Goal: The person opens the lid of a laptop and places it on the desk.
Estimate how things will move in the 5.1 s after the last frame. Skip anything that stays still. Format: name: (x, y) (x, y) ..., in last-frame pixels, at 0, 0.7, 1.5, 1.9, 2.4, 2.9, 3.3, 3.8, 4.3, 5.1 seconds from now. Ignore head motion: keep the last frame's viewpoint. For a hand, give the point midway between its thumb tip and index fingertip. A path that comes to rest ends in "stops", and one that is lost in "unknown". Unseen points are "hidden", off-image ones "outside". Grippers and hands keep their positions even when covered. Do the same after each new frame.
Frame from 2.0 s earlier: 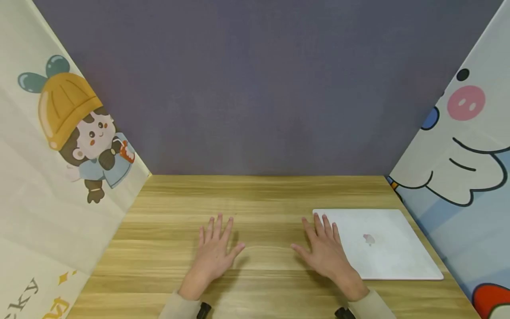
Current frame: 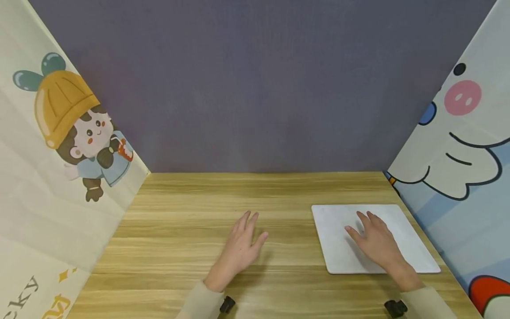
left hand: (264, 224) (282, 225) (297, 228) (305, 228) (313, 228) (320, 229) (325, 232) (330, 235) (331, 239) (328, 241)
right hand: (358, 222) (379, 221) (395, 222) (404, 223) (409, 226) (410, 228) (411, 229) (412, 230) (412, 231) (408, 235)

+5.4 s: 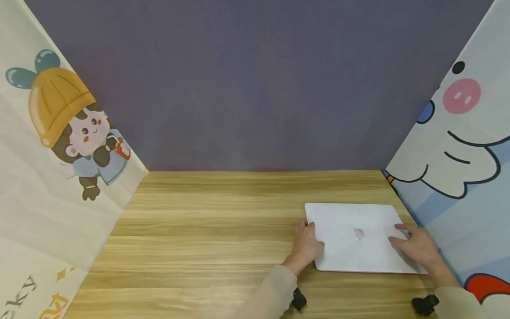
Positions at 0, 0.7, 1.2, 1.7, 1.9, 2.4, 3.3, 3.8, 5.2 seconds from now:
silver MacBook laptop: (361, 237) (348, 236) (338, 236) (330, 236) (327, 235) (316, 234) (301, 236) (292, 236) (273, 235)
left hand: (321, 238) (308, 239) (299, 237) (291, 235) (289, 236) (278, 235) (263, 234) (253, 235) (235, 231)
right hand: (399, 233) (387, 234) (378, 234) (370, 235) (367, 235) (356, 235) (339, 236) (330, 236) (310, 236)

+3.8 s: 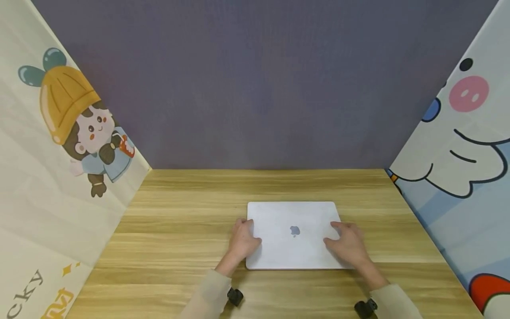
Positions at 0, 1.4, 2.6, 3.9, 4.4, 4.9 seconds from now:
silver MacBook laptop: (295, 235) (275, 233) (285, 210) (272, 232) stops
left hand: (256, 233) (238, 229) (253, 216) (234, 234) (233, 236) (236, 240)
right hand: (333, 235) (312, 235) (322, 209) (312, 242) (306, 255) (305, 257)

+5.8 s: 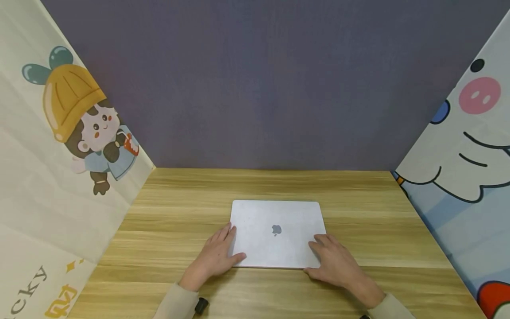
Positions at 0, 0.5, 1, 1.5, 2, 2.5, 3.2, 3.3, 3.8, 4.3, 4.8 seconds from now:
right hand: (310, 259) (311, 259) (312, 260) (312, 258) (313, 255) (314, 252) (316, 245) (316, 244) (317, 240) (316, 236) (316, 228)

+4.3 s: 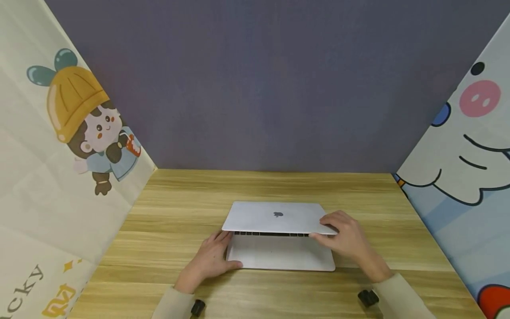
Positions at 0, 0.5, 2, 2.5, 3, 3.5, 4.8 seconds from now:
silver MacBook laptop: (279, 234) (279, 234) (292, 208) (291, 205) (291, 203) (290, 201) (289, 194)
left hand: (239, 250) (239, 249) (257, 231) stops
right hand: (318, 232) (319, 224) (327, 173) (323, 168) (321, 163) (317, 156) (311, 142)

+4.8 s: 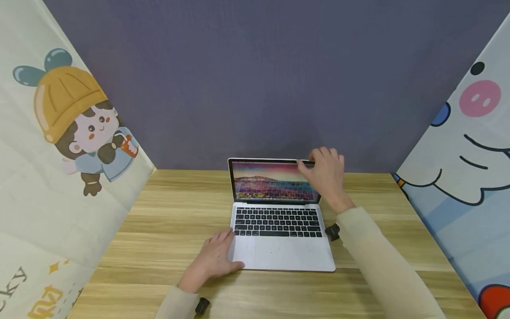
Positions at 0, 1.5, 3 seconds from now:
right hand: (307, 163) (303, 152) (308, 161)

